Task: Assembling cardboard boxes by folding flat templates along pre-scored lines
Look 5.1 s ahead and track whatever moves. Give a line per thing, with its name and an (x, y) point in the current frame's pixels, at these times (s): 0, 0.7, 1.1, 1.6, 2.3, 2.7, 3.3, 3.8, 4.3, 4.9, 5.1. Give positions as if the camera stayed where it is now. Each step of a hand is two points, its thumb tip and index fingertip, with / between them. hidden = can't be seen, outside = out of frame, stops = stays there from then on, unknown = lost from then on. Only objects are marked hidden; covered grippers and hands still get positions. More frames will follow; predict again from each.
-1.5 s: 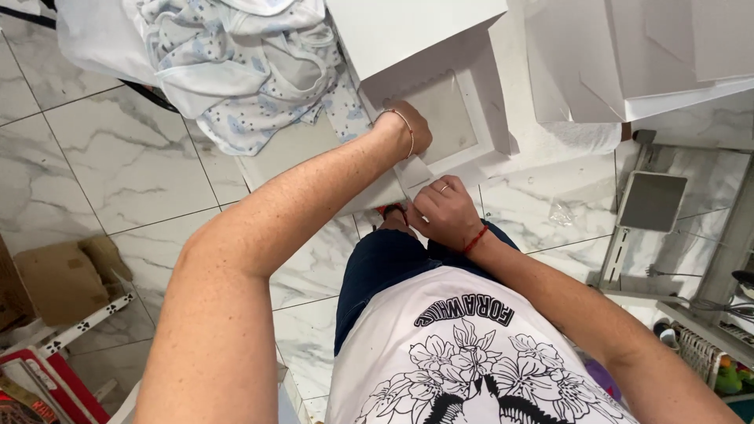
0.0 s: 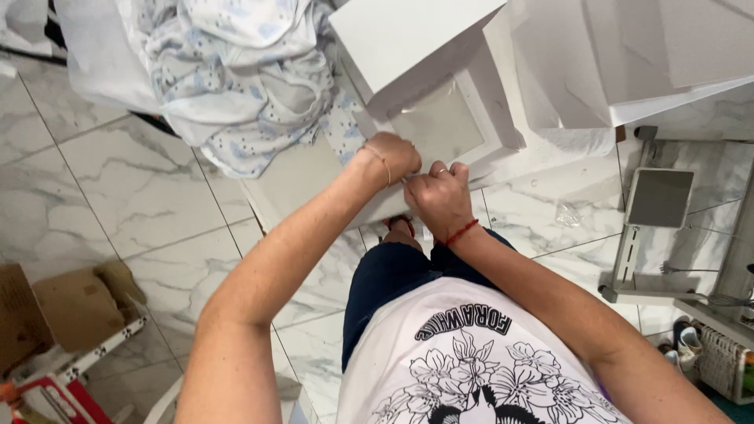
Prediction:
white cardboard box with window lid: (424, 85) (414, 137) (368, 122) (385, 121) (406, 120) (412, 95) (422, 87) (415, 119) (423, 143) (414, 146) (407, 152)
left hand: (400, 165)/(406, 175) (435, 208)/(440, 203) (449, 161)/(450, 154) (437, 190)/(425, 134) (436, 162)/(435, 123) (428, 158)/(429, 129) (445, 137)/(443, 119) (380, 165)/(299, 76) (329, 183)/(325, 132) (359, 208)/(342, 166) (339, 215)/(336, 172)
right hand: (405, 181)/(416, 193) (464, 226)/(512, 152) (445, 187)/(476, 96) (472, 141)/(492, 77) (522, 142)/(531, 99) (515, 138)/(525, 155) (510, 106)/(522, 84) (476, 131)/(491, 44) (513, 159)/(486, 100) (466, 200)/(459, 180) (462, 205)/(446, 203)

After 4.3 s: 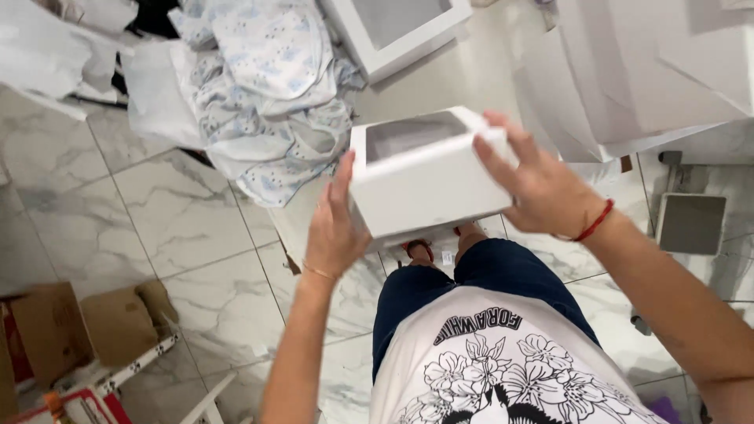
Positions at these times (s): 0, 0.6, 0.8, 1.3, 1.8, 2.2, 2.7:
left hand: (347, 210)/(343, 167) (375, 232)/(359, 194) (357, 238)/(355, 199) (369, 221)/(354, 196) (387, 221)/(361, 204) (425, 214)/(379, 203) (394, 195)/(366, 198)
right hand: (514, 188)/(480, 139) (474, 225)/(465, 207) (471, 230)/(454, 228) (450, 241)/(441, 211) (471, 198)/(491, 154) (458, 212)/(491, 146) (473, 181)/(484, 153)

